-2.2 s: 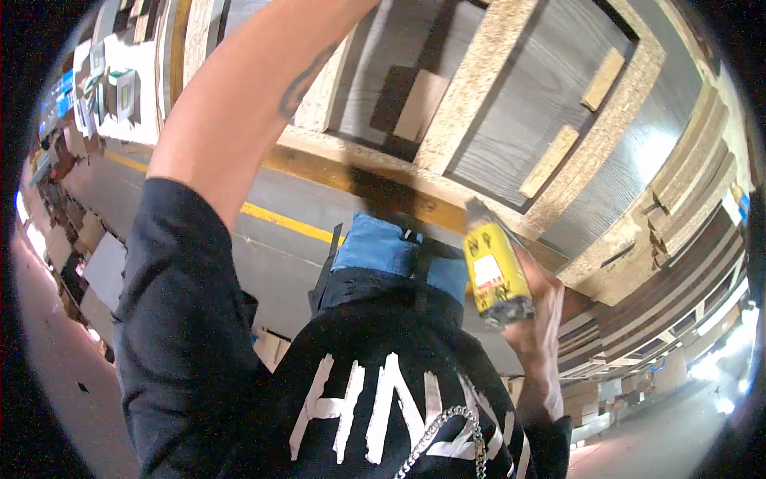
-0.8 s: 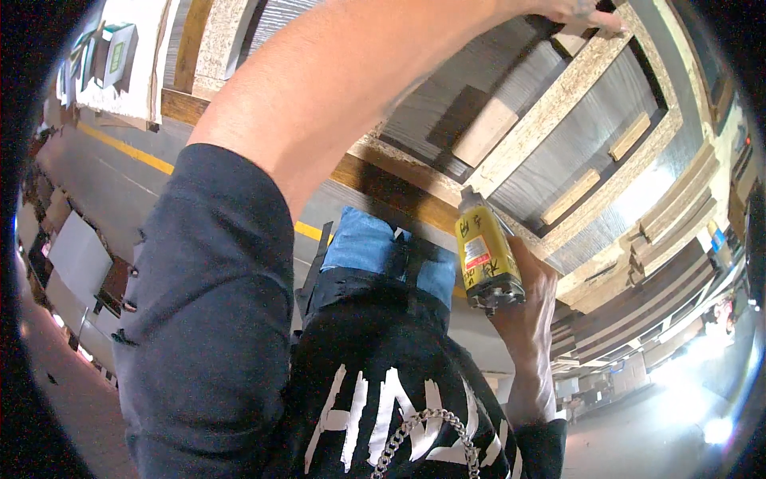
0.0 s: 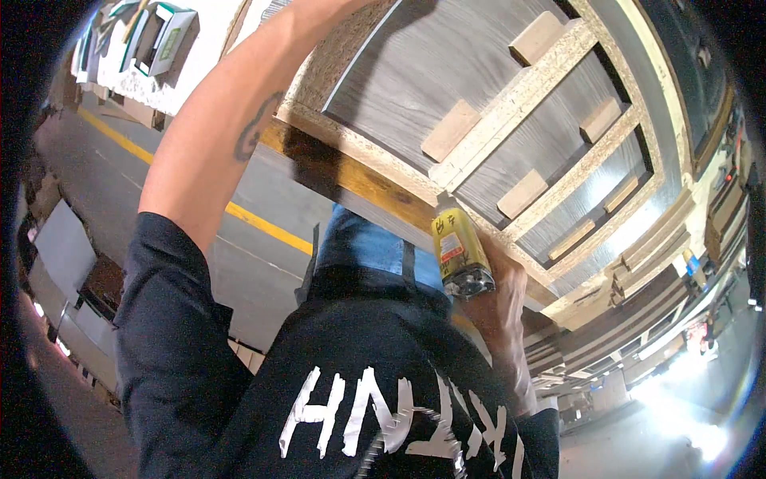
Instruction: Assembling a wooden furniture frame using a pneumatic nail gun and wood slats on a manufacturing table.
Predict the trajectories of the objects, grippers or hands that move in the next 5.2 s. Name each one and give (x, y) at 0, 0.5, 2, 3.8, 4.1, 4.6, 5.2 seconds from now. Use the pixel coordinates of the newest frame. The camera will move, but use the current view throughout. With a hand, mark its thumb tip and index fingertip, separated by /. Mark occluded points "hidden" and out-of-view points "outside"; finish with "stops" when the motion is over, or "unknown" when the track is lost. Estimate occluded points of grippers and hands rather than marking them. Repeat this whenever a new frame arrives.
yellow pneumatic nail gun: (461, 249) (466, 248) (361, 169) outside outside stops
left hand: outside outside outside outside (407, 4)/outside (406, 13)/outside unknown
right hand: (456, 271)/(470, 230) (457, 265)/(473, 233) (363, 198)/(365, 163) (543, 10)/(557, 1) outside stops

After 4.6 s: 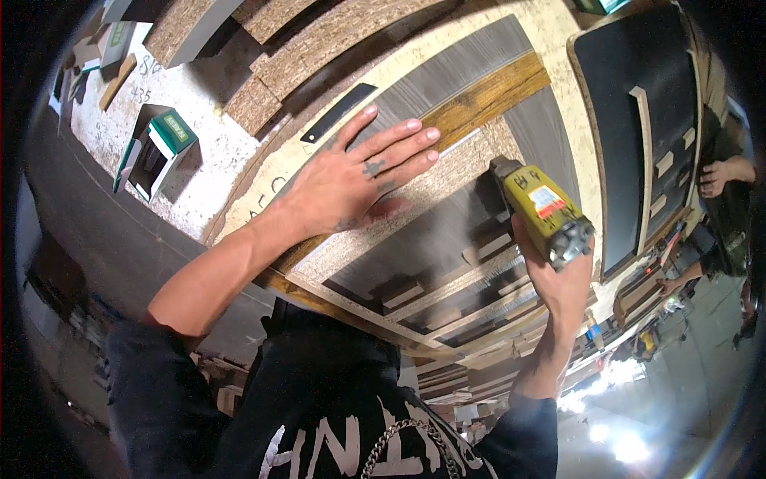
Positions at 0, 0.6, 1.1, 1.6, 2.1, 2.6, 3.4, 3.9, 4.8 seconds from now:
yellow pneumatic nail gun: (543, 211) (544, 204) (533, 203) (558, 300) (540, 288) (540, 287) (556, 301) stops
right hand: (518, 231)/(533, 214) (518, 229)/(537, 207) (506, 249)/(524, 211) (537, 309)/(554, 292) (526, 300)/(543, 275) (527, 294)/(540, 275) (540, 307)/(555, 288) (535, 310)/(546, 305) (533, 319)/(549, 298)

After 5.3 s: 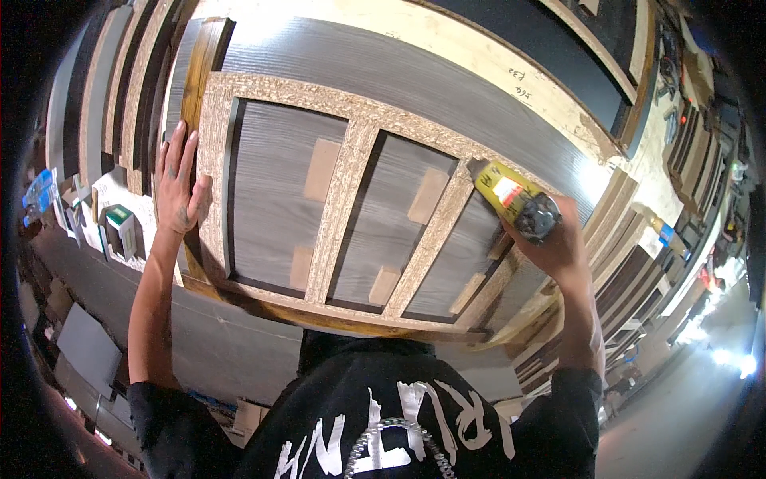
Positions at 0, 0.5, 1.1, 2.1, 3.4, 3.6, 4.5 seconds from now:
yellow pneumatic nail gun: (515, 199) (578, 254) (583, 233) (587, 246) stops
assembled particleboard frame: (383, 225) (383, 225) (383, 225) (425, 277) (610, 338) (611, 336) (615, 324)
left hand: (204, 173)/(195, 132) (194, 174)/(183, 130) (195, 167)/(183, 125) (264, 190)/(232, 164) (645, 271)/(661, 258) (639, 266)/(656, 257) (652, 267)/(662, 254)
right hand: (511, 249)/(513, 199) (561, 272)/(575, 256) (563, 241)/(585, 232) (516, 329)/(534, 329) (556, 372)/(552, 381) (554, 367)/(551, 378) (566, 344)/(566, 355)

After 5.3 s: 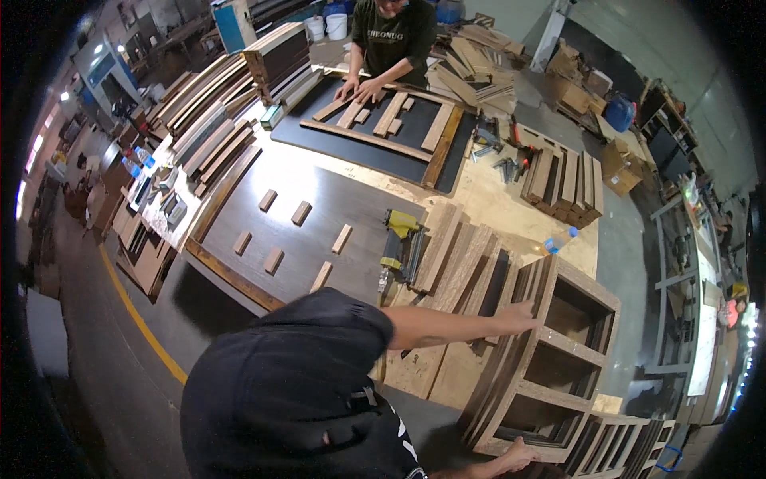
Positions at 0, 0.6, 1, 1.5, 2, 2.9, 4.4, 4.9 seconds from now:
assembled particleboard frame: (559, 365) (546, 353) stops
short particleboard slat: hidden hidden hidden hidden hidden hidden (296, 252) (258, 238)
left hand: (537, 325)/(528, 312) (240, 298)/(246, 298) (212, 317)/(218, 319) (215, 279)/(221, 280) (219, 278)/(223, 278) (231, 275)/(234, 273) (232, 282)/(235, 280) (223, 259)/(225, 254)
right hand: (519, 441)/(540, 458) (441, 344)/(470, 343) (365, 328)/(394, 324) (439, 302)/(468, 300) (453, 289)/(472, 292) (468, 312)/(487, 315) (276, 276)/(293, 284) (280, 270)/(297, 276)

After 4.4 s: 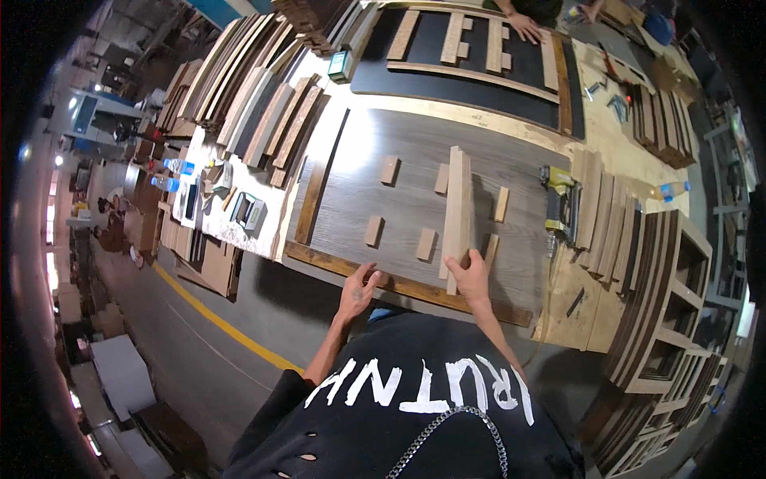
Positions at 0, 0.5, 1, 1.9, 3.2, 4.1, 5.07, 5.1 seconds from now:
short particleboard slat: (454, 220) (393, 208) (408, 195) (398, 200) stops
short particleboard slat: (464, 220) (455, 209) (454, 219) (452, 221) (450, 214) stops
short particleboard slat: hidden hidden hidden hidden hidden (258, 102) (258, 151) (261, 153)
white-edged particleboard slat: hidden hidden hidden hidden hidden (264, 106) (282, 170) (285, 177)
left hand: (379, 272)/(376, 265) (352, 242)/(349, 234) (423, 238)/(418, 208) (381, 235)/(377, 210) (317, 269)/(317, 265) (254, 135)/(236, 127) (260, 207)/(268, 208) (264, 213)/(272, 214)
right hand: (446, 258)/(461, 259) (442, 246)/(460, 249) (446, 246)/(466, 240) (442, 236)/(463, 229) (584, 226)/(594, 228) (505, 275)/(518, 276) (276, 189)/(296, 177) (277, 194)/(298, 177)

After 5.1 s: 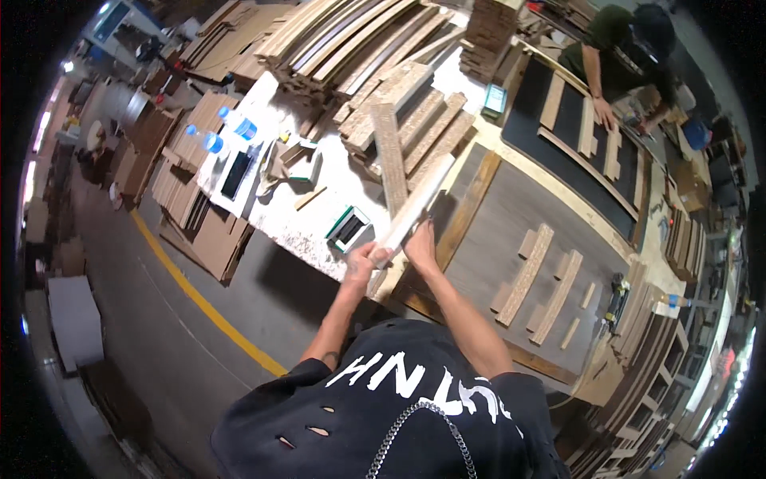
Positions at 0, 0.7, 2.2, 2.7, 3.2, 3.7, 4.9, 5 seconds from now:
short particleboard slat: (390, 165) (351, 204) (471, 243) (471, 243) (471, 243) (471, 243) hidden hidden
white-edged particleboard slat: (415, 208) (453, 219) (584, 319) (580, 314) (576, 312) (585, 324) hidden hidden
long wooden strip: hidden hidden hidden hidden hidden hidden (435, 133) (441, 147)
long wooden strip: hidden hidden hidden hidden hidden hidden (443, 129) (450, 145)
left hand: (385, 247)/(387, 247) (343, 269)/(354, 254) (506, 340)/(490, 326) (504, 342)/(489, 334) (489, 333)/(474, 323) (343, 121)/(337, 121) (473, 218)/(459, 213) (477, 259)/(457, 243)
right hand: (395, 223)/(419, 209) (435, 267)/(464, 247) (574, 325)/(590, 323) (567, 320)/(578, 317) (570, 319)/(581, 315) (566, 336)/(576, 339) (460, 161)/(449, 170) (444, 182)/(449, 180)

